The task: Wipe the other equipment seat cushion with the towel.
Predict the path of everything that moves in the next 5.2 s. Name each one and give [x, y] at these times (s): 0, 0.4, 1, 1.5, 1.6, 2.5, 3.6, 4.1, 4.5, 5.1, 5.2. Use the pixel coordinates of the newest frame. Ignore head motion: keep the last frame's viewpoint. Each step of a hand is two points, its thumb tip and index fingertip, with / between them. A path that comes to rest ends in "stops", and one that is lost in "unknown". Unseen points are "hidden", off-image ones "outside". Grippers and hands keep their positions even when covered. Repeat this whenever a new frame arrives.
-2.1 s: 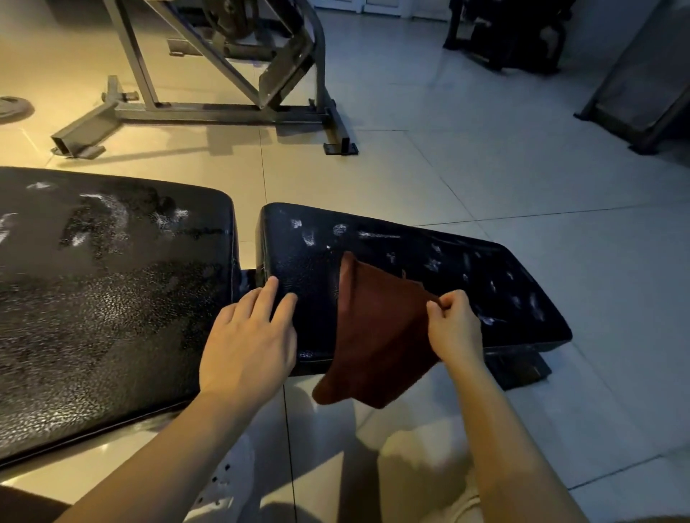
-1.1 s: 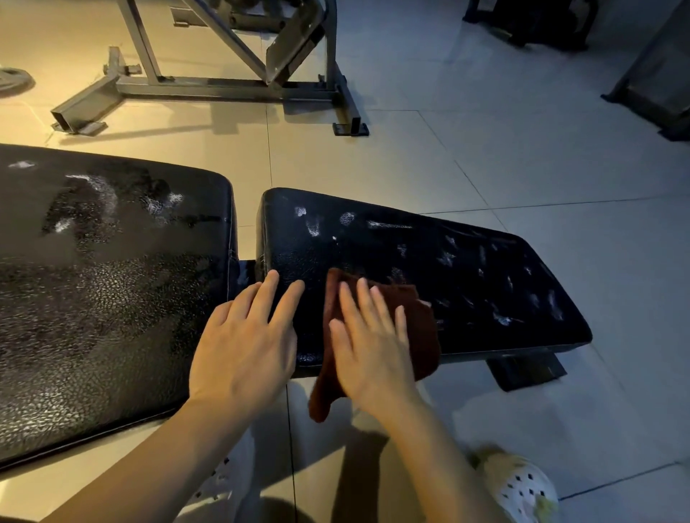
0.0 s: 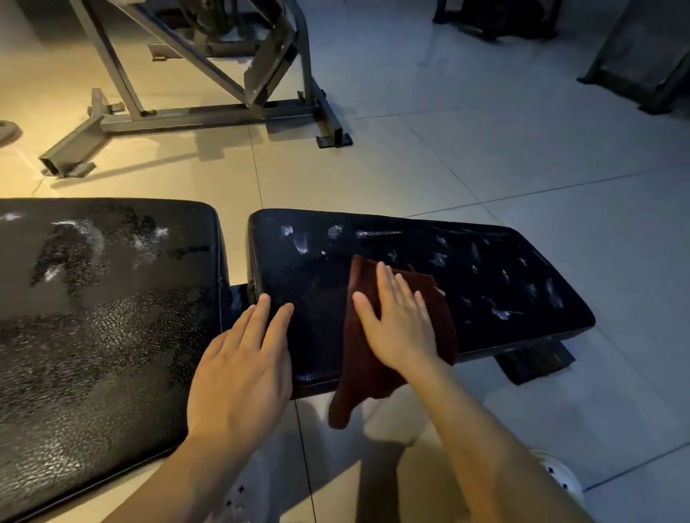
dark red-brown towel: [395, 329] [340, 346] [338, 329] [331, 333] [352, 335] [411, 343] [416, 325] [416, 327] [419, 338] [427, 331] [436, 325]
left hand: [280, 345]/[278, 313] [280, 343]/[284, 309] [212, 350]/[197, 327] [210, 354]/[198, 329] [210, 356]/[198, 331] [321, 322]/[309, 303] [313, 329]/[307, 314] stops
right hand: [358, 293]/[379, 262] [286, 337]/[298, 291] [283, 299]/[296, 262] [281, 294]/[297, 261] [315, 275]/[336, 251] [378, 339]/[395, 302] [383, 284]/[399, 258] [381, 288]/[398, 261] [392, 316]/[417, 289] [401, 310]/[424, 284] [409, 291]/[433, 271]

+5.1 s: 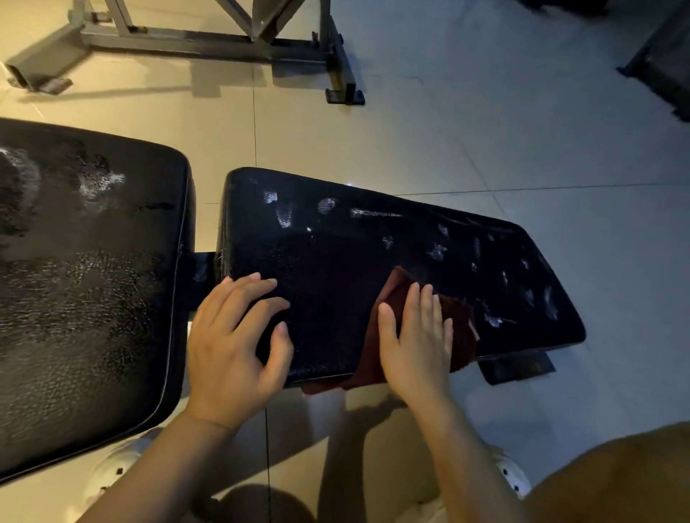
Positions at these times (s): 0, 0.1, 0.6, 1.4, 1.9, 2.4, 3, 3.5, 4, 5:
dark red-brown towel: [412, 332] [423, 325] [413, 338] [447, 333] [464, 336] [462, 340] [464, 345] [382, 328] [414, 327] [395, 387]
left hand: [280, 315]/[283, 302] [278, 316]/[281, 303] [281, 317]/[281, 304] [280, 319]/[281, 305] [282, 319]/[280, 303] [281, 320]/[278, 302] [282, 319]/[279, 302] [282, 319]/[279, 300] [278, 321]/[278, 295] [317, 443]/[324, 455]
right hand: [387, 306]/[417, 279] [399, 285]/[429, 265] [387, 309]/[424, 286] [434, 292]/[466, 285] [444, 299]/[467, 283] [452, 304]/[468, 286] [449, 301]/[469, 280] [325, 320]/[334, 270] [374, 307]/[388, 271] [404, 327]/[403, 307]

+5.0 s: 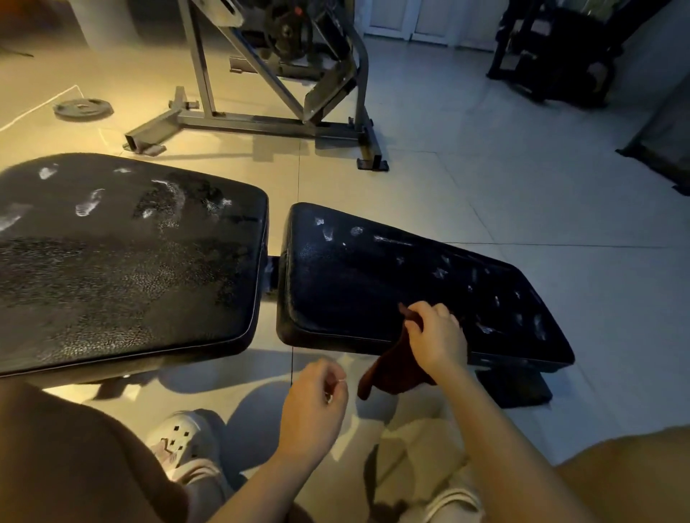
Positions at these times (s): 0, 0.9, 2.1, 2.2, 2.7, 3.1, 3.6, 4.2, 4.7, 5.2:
dark red-brown towel: [401, 361] [428, 361] [352, 304] [360, 302] [381, 314] [363, 319] [457, 335] [452, 332] [466, 328] [457, 328]
left hand: [343, 379]/[348, 380] [354, 387]/[355, 388] [249, 272]/[241, 260] [254, 270]/[246, 260] [250, 272]/[244, 257] [269, 267]/[264, 253] [391, 302]/[390, 294] [420, 315]/[402, 305] [467, 328]/[423, 293] [456, 317]/[422, 277]
right hand: [409, 314]/[409, 303] [470, 314]/[489, 285] [275, 271]/[285, 242] [314, 263]/[328, 238] [336, 277]/[353, 254] [325, 289]/[338, 262] [426, 306]/[436, 286] [494, 341]/[486, 325] [491, 328]/[487, 307] [492, 313]/[501, 321]

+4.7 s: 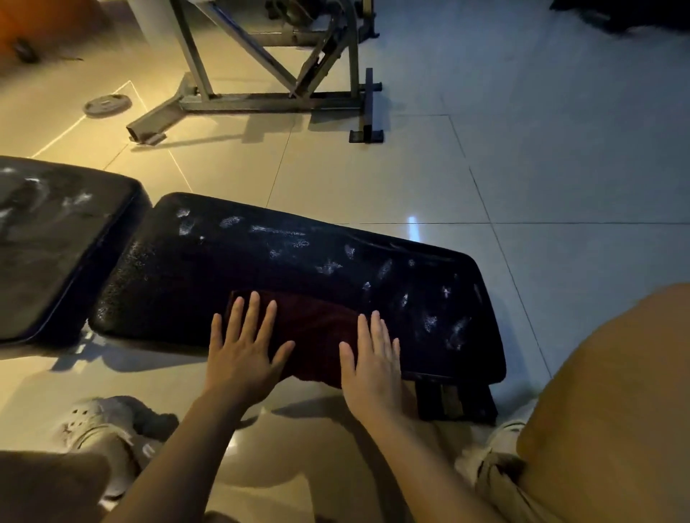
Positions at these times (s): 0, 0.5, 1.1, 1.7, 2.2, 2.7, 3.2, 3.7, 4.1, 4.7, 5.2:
dark red-brown towel: [310, 336] [305, 335] [270, 342] [283, 340] [293, 329] [294, 328] [296, 338] [286, 331] [297, 333] [292, 338] [301, 339]
left hand: [291, 339]/[270, 293] [285, 325]/[279, 275] [222, 344]/[237, 287] [253, 331]/[263, 306] [276, 344]/[289, 317] [262, 342]/[273, 319] [261, 336]/[275, 308] [263, 326]/[272, 296] stops
right hand: [340, 338]/[363, 310] [368, 317]/[373, 328] [344, 349]/[352, 336] [359, 332]/[373, 333] [360, 311]/[365, 300] [332, 300]/[364, 288] [343, 322]/[381, 318] [305, 307]/[338, 296] [339, 326]/[377, 320] [321, 331]/[348, 317] [335, 337]/[358, 327]

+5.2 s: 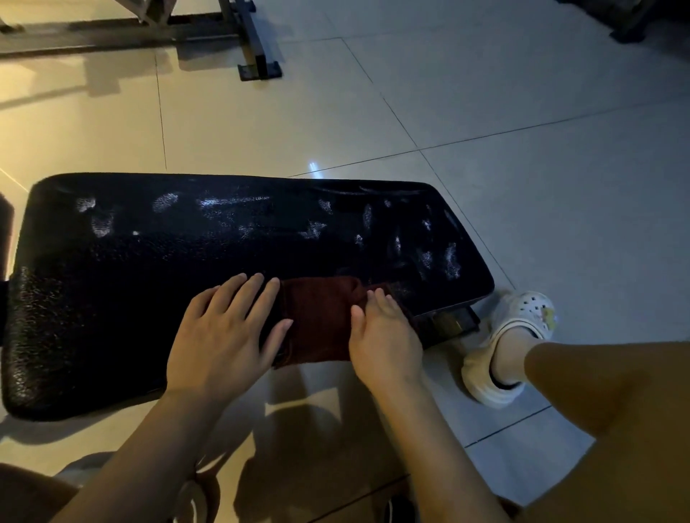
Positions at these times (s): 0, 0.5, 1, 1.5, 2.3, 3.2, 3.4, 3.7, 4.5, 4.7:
dark red-brown towel: [321, 319] [321, 315] [322, 314] [327, 317] [347, 304] [358, 308] [362, 304] [378, 300] [396, 289] [409, 292]
left hand: [283, 319]/[264, 287] [296, 333]/[272, 301] [295, 332]/[272, 300] [289, 327]/[268, 301] [287, 323]/[265, 300] [287, 325]/[266, 295] [286, 324]/[266, 294] [284, 322]/[267, 291] [374, 294]/[352, 272] [363, 291]/[340, 268]
right hand: [359, 303]/[372, 285] [357, 312]/[376, 296] [340, 311]/[377, 294] [324, 287]/[352, 265] [327, 236]/[355, 224] [349, 272]/[380, 252] [361, 252]/[391, 237] [386, 262]/[419, 253] [403, 266]/[431, 252] [413, 252]/[437, 239]

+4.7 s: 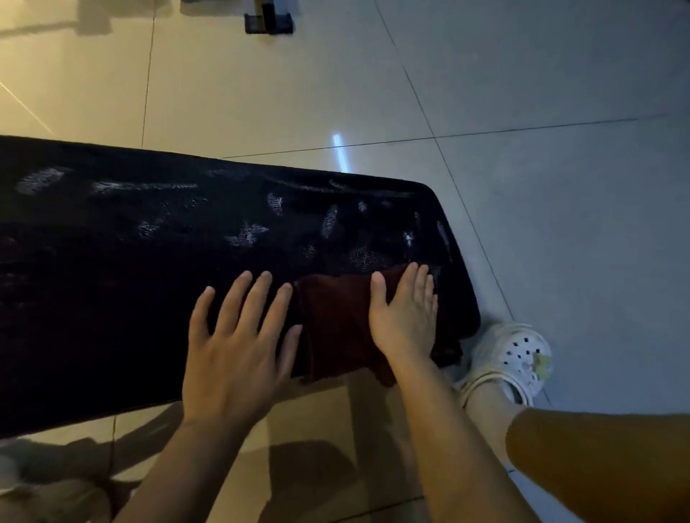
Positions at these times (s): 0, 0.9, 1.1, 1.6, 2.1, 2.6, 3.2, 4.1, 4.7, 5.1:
dark red-brown towel: [369, 321] [401, 319] [400, 316] [401, 319] [396, 313] [406, 312] [255, 356] [283, 339] [285, 334] [376, 317]
left hand: [291, 325]/[273, 288] [298, 324]/[266, 293] [297, 325]/[264, 293] [295, 321]/[265, 296] [302, 317]/[268, 298] [302, 324]/[281, 298] [136, 293]/[140, 256] [181, 318]/[177, 283] [172, 318]/[171, 287] [243, 327]/[236, 297]
right hand: [379, 274]/[417, 259] [385, 297]/[406, 261] [380, 267]/[401, 232] [407, 261]/[435, 236] [371, 278]/[404, 252] [397, 255]/[430, 241] [171, 353]/[199, 292] [215, 305]/[252, 256] [232, 292]/[250, 243] [391, 264]/[422, 250]

